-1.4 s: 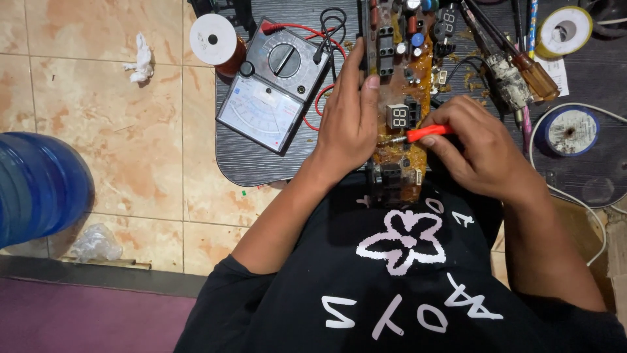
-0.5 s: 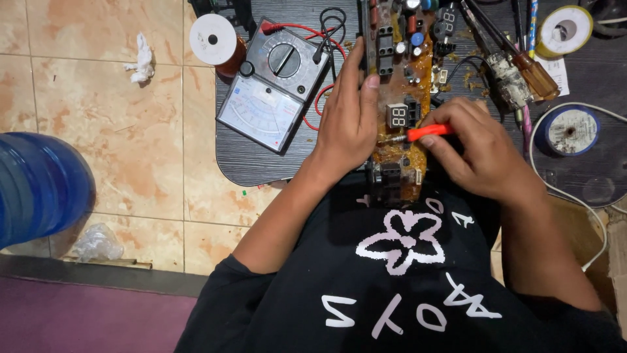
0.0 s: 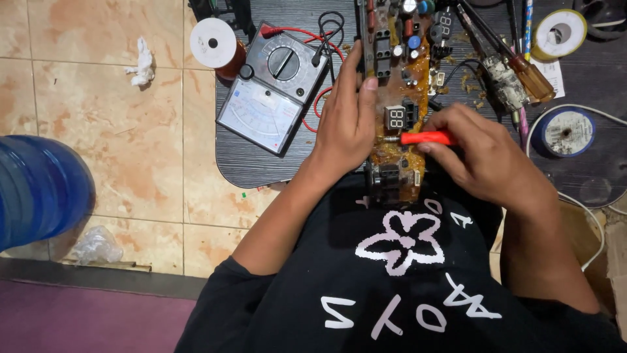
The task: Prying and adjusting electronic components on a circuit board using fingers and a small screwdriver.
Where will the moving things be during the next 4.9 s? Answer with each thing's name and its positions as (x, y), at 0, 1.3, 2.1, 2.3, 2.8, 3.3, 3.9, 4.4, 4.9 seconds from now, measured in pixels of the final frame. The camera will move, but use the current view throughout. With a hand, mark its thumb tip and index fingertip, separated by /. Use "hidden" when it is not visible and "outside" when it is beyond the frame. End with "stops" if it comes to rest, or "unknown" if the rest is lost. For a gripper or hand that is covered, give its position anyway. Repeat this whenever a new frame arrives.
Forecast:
small red-handled screwdriver: (419, 138) (419, 136) (452, 129) (453, 130) (453, 139) (460, 150) (472, 151) (483, 152) (487, 152)
left hand: (371, 83)/(357, 45) (371, 85)/(359, 44) (384, 91)/(363, 47) (408, 118)/(394, 73) (428, 135)/(434, 126) (444, 140)/(429, 138) (449, 127)/(410, 150) (452, 143)/(445, 65) (472, 141)/(463, 132)
right hand: (423, 150)/(431, 133) (419, 141)/(427, 132) (452, 133)/(460, 122) (454, 135)/(456, 113) (452, 145)/(455, 133) (449, 155)/(450, 135) (434, 150)/(451, 151) (464, 145)/(473, 143) (472, 142)/(477, 143)

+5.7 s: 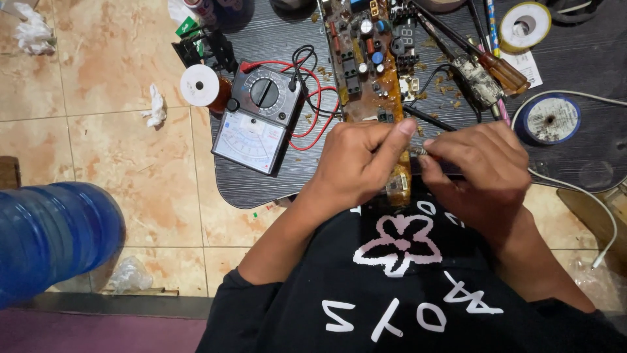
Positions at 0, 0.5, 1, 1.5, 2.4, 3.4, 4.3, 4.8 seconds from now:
small red-handled screwdriver: (425, 152) (436, 156) (426, 154) (427, 156) (427, 150) (483, 137) (519, 123) (518, 119)
left hand: (409, 128)/(375, 165) (414, 156)/(424, 143) (416, 157)/(407, 153) (412, 146)/(387, 167) (403, 131)/(392, 175) (397, 134)/(410, 116) (456, 113)/(466, 67) (427, 133)/(429, 83)
right hand: (420, 150)/(430, 148) (426, 150)/(429, 148) (423, 152)/(429, 150) (421, 152)/(432, 150) (424, 144)/(431, 146) (467, 126)/(476, 125) (546, 123)/(531, 74) (490, 97)/(490, 93)

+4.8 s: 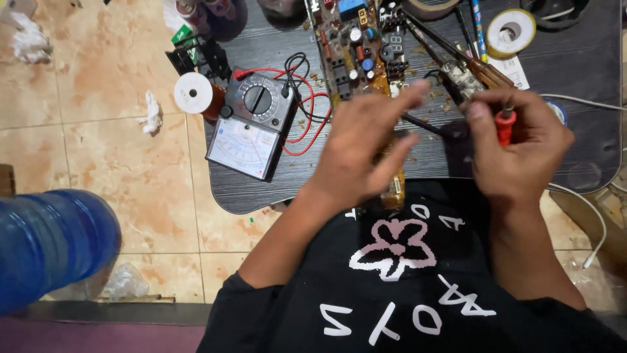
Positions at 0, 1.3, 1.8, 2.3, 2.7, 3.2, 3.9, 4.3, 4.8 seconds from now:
small red-handled screwdriver: (506, 124) (474, 127) (448, 143) (439, 139) (431, 140) (425, 147) (420, 143) (445, 136) (442, 139)
long amber circuit board with digit display: (366, 98) (355, 117) stops
left hand: (416, 137)/(416, 89) (327, 128)/(317, 106) (341, 126)/(315, 100) (337, 126)/(302, 98) (335, 127)/(306, 98) (351, 157)/(313, 97) (353, 157)/(318, 95) stops
right hand: (478, 102)/(478, 97) (447, 110)/(471, 117) (432, 149)/(463, 122) (431, 163)/(430, 128) (421, 142)/(421, 133) (417, 148)/(424, 138) (409, 143)/(413, 138) (439, 137)/(444, 131) (436, 138)/(442, 132)

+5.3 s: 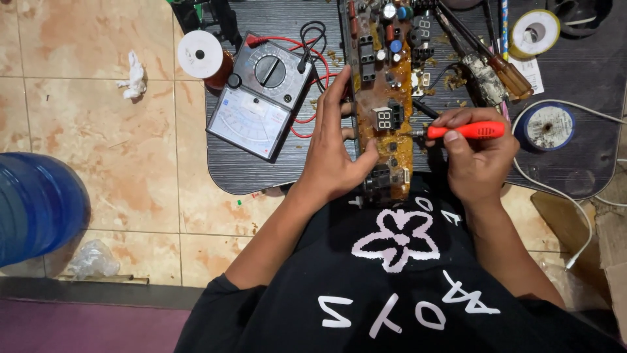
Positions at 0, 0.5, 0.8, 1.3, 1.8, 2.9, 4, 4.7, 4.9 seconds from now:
right hand: (451, 129)/(455, 124) (443, 128)/(446, 123) (442, 128)/(445, 123) (444, 128)/(447, 123) (441, 130)/(442, 127) (442, 134)/(443, 128) (443, 131)/(447, 126) (458, 129)/(462, 126) (462, 132)/(467, 131)

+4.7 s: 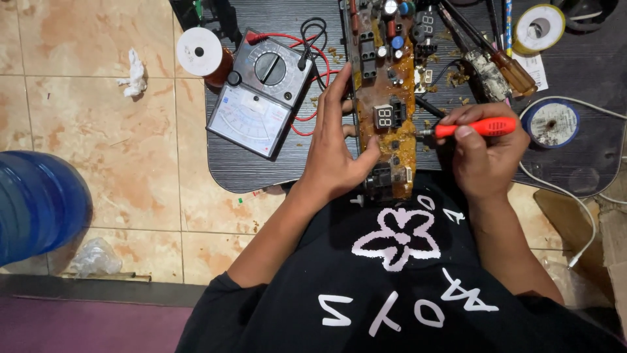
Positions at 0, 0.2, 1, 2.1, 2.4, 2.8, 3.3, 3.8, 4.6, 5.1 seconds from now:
small red-handled screwdriver: (466, 128) (471, 134) (468, 129) (450, 128) (446, 127) (439, 121) (447, 124) (445, 129) (442, 133) (433, 136)
left hand: (374, 138)/(348, 70) (375, 139)/(347, 70) (374, 139)/(348, 71) (372, 138)/(348, 71) (375, 139)/(348, 71) (374, 139)/(347, 71) (374, 137)/(347, 70) (374, 139)/(348, 71) (356, 115)/(348, 70) (356, 114)/(351, 73)
right hand: (460, 127)/(464, 123) (464, 130)/(469, 128) (462, 126)/(465, 124) (440, 125)/(442, 124) (435, 125)/(438, 123) (429, 120)/(428, 119) (437, 122)/(439, 123) (439, 124)/(440, 123) (430, 130)/(435, 126) (419, 135)/(421, 129)

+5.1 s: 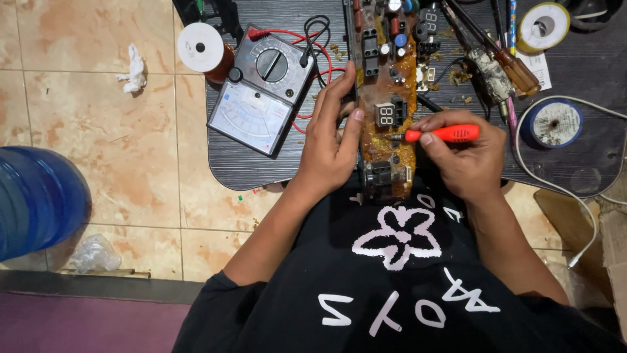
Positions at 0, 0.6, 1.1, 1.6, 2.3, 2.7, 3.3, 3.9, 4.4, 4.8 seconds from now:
small red-handled screwdriver: (436, 134) (434, 130) (431, 133) (423, 136) (406, 160) (397, 153) (400, 149) (407, 147) stops
right hand: (421, 134)/(424, 128) (420, 134)/(424, 123) (418, 139)/(420, 127) (407, 142)/(411, 130) (389, 162)/(399, 151) (390, 152)/(393, 142) (390, 146)/(394, 138) (396, 156)/(414, 135) (402, 158)/(417, 134) (402, 148)/(419, 127)

